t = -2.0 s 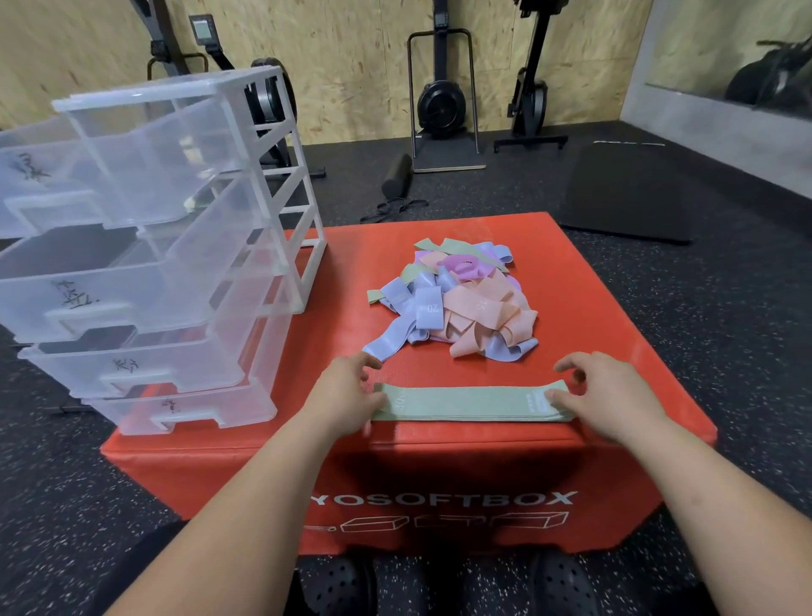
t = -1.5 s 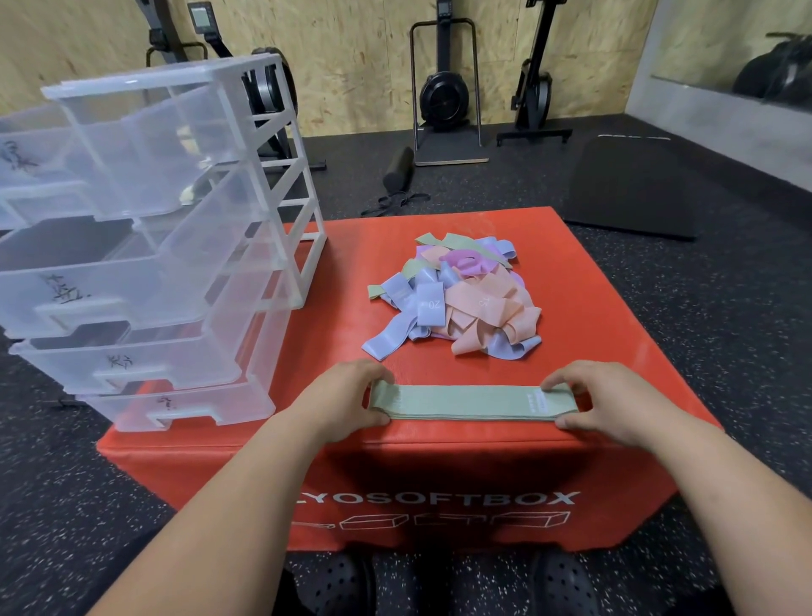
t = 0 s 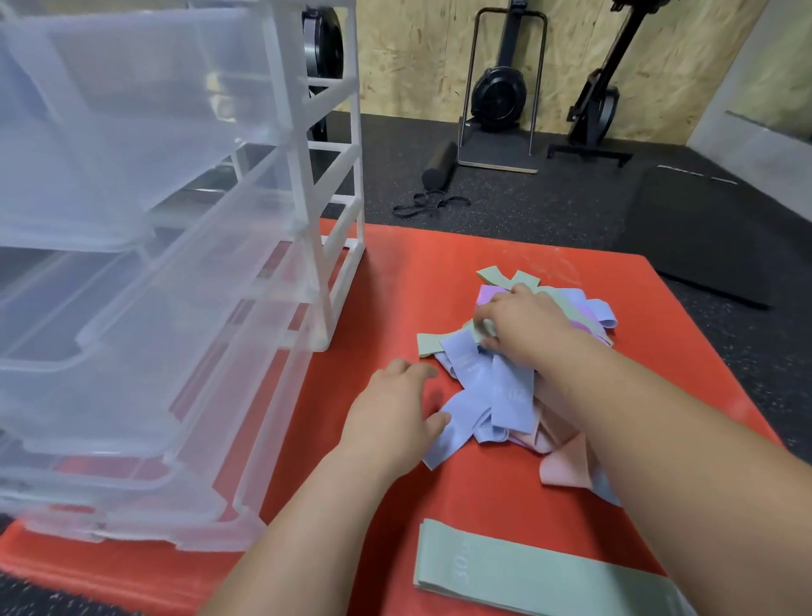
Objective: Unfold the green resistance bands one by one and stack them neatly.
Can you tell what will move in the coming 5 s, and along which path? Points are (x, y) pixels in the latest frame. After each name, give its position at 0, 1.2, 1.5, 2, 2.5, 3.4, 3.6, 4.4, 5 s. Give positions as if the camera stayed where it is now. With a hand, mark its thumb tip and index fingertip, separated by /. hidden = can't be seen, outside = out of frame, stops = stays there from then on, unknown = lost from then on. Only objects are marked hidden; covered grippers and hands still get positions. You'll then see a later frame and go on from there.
green resistance band: (459, 338) (581, 472) (571, 499) (587, 472) (590, 483) (576, 453) (565, 447) (583, 486) (575, 573)
left hand: (443, 406)/(434, 364) (541, 482)/(529, 421) (577, 506)/(569, 436) (593, 487)/(569, 400) (558, 443)/(554, 430) (516, 401)/(516, 389) (495, 392)/(495, 368) (442, 433)/(436, 414) (432, 535)/(451, 527)
right hand: (484, 337)/(483, 330) (614, 442)/(615, 442) (598, 450)/(604, 460) (603, 422)/(603, 434) (576, 422)/(582, 426) (579, 426)/(583, 440) (574, 454)/(584, 457) (718, 540)/(716, 516) (737, 615)/(741, 591)

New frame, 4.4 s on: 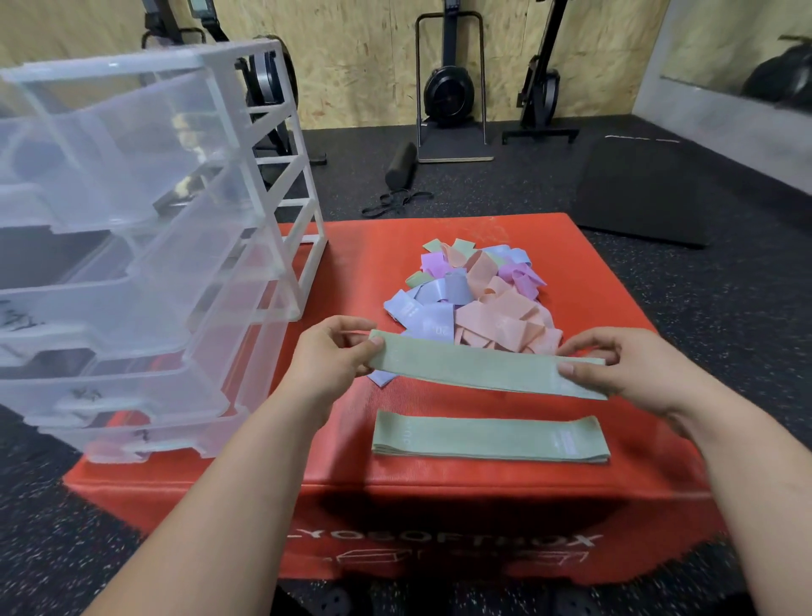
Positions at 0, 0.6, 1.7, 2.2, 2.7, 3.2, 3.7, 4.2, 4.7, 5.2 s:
green resistance band: (486, 368) (490, 431) (489, 434) stops
green resistance band: hidden hidden hidden hidden hidden (432, 273) (464, 257) (525, 244) (521, 278) (493, 334)
left hand: (377, 344)/(372, 333) (377, 412)/(389, 402) (399, 454)/(406, 413) (413, 403)/(402, 367) (385, 338)/(376, 314) (392, 347)/(384, 315) (404, 348)/(393, 313) (424, 347)/(413, 306) (440, 364)/(436, 331) (493, 377)/(481, 346)
right hand: (561, 374)/(561, 361) (591, 429)/(589, 411) (591, 472)/(567, 421) (538, 420)/(532, 377) (405, 312)/(403, 275) (435, 306)/(429, 291) (512, 258)/(497, 252) (554, 244)/(554, 230) (553, 283)/(533, 260) (516, 360)/(492, 330)

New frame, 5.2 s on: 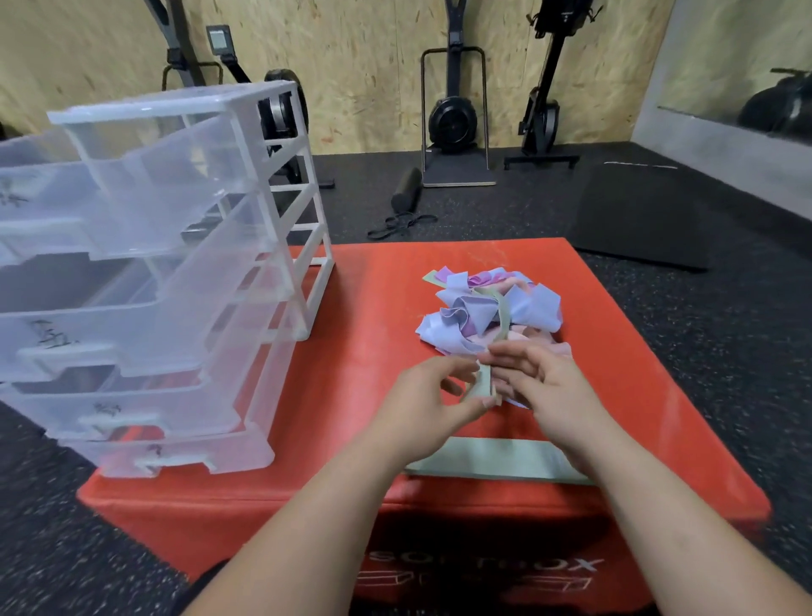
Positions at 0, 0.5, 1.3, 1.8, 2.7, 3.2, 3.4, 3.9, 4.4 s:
green resistance band: (492, 356) (476, 351) (473, 366) (462, 353) (493, 411) (487, 454) stops
left hand: (492, 397)/(481, 368) (484, 365)/(469, 347) (438, 356)/(438, 347) (388, 328)/(391, 325) (386, 392)/(384, 385) (386, 429)/(396, 425) (391, 430)/(398, 418) (401, 471)/(406, 431) (396, 474)/(408, 425)
right hand: (515, 381)/(491, 352) (495, 357)/(490, 335) (463, 372)/(464, 359) (512, 372)/(519, 366) (582, 406)/(577, 397) (576, 453)/(574, 438) (570, 456)/(570, 437) (584, 495)/(566, 445) (582, 497)/(561, 440)

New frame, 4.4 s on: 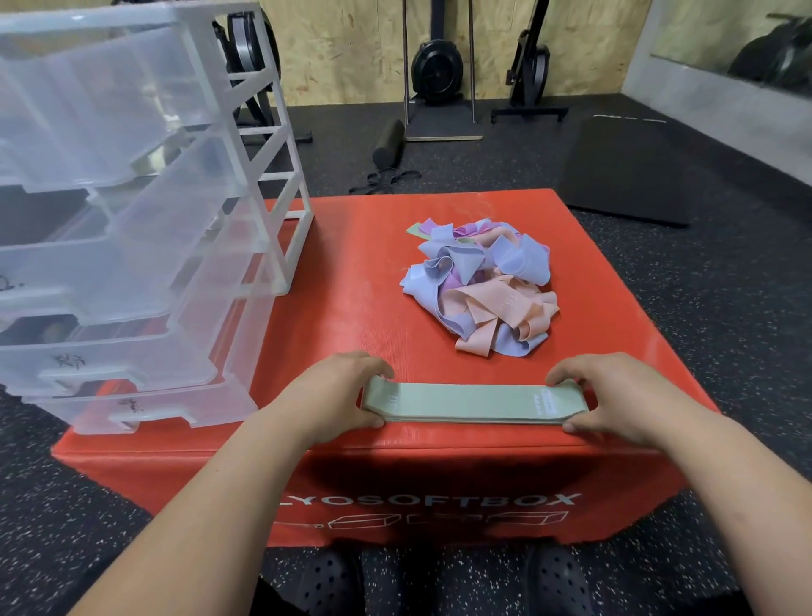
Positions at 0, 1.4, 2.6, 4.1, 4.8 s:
green resistance band: hidden hidden (494, 250) (452, 311) (455, 304)
left hand: (382, 422)/(393, 374) (410, 305)/(400, 278) (422, 304)/(418, 286) (438, 278)/(438, 286) (365, 277)/(366, 278)
right hand: (564, 436)/(545, 384) (497, 225)/(488, 222) (518, 207)/(523, 168) (452, 325)/(450, 313) (509, 317)/(517, 312)

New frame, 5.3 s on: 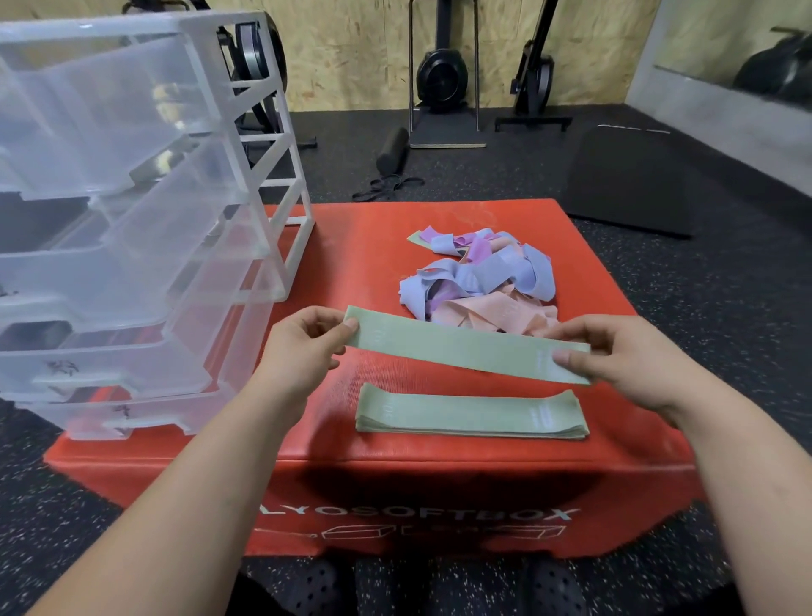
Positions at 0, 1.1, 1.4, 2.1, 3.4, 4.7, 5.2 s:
green resistance band: (467, 347) (469, 409) (470, 410) (471, 413) stops
green resistance band: (416, 239) (416, 239) (416, 239) (416, 239) (422, 235) (486, 221) (478, 319)
left hand: (352, 324)/(350, 328) (366, 390)/(376, 374) (388, 432)/(396, 391) (397, 431)/(399, 373) (406, 305)/(402, 281) (432, 285)/(430, 259) (459, 311)/(465, 295)
right hand: (555, 361)/(546, 344) (553, 410)/(549, 385) (555, 453)/(539, 406) (551, 447)/(534, 386) (466, 235)/(462, 240) (496, 179)/(485, 178) (484, 287)/(476, 281)

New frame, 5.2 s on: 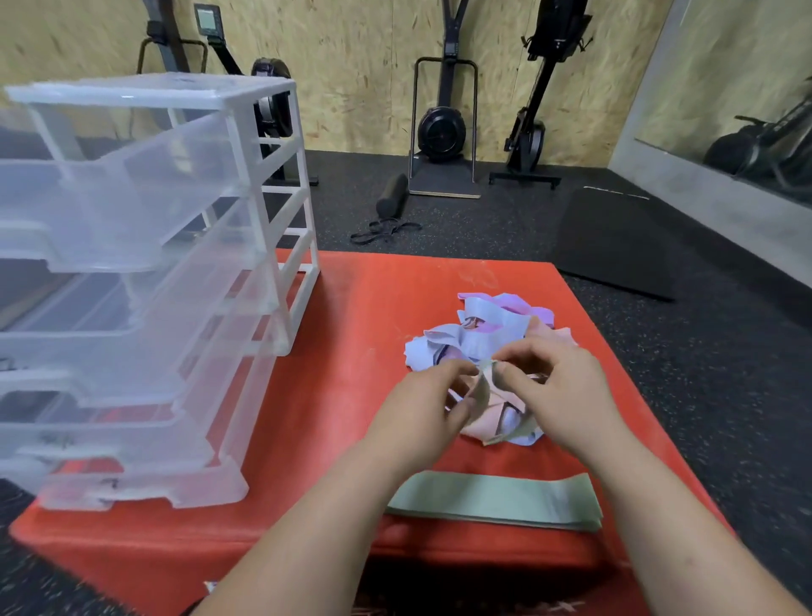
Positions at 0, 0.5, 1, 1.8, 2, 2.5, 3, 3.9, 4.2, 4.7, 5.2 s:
green resistance band: (492, 400) (502, 434) (507, 457) (480, 398) (489, 390) (530, 363) (507, 418) (497, 490) (493, 498) stops
left hand: (475, 393)/(480, 375) (416, 413)/(422, 411) (408, 398)/(404, 384) (475, 368)/(459, 364) (468, 366)/(464, 363) (471, 384)/(467, 387) (444, 426)/(441, 407) (380, 457)/(386, 451) (380, 467)/(391, 456) (389, 516)/(395, 472) (386, 521)/(387, 475)
right hand: (501, 372)/(495, 366) (523, 416)/(513, 410) (530, 457)/(518, 452) (475, 378)/(472, 359) (487, 358)/(483, 349) (573, 321)/(568, 320) (581, 386)/(578, 381) (584, 482)/(579, 464) (576, 505)/(567, 469) (585, 543)/(570, 493) (573, 541)/(570, 498)

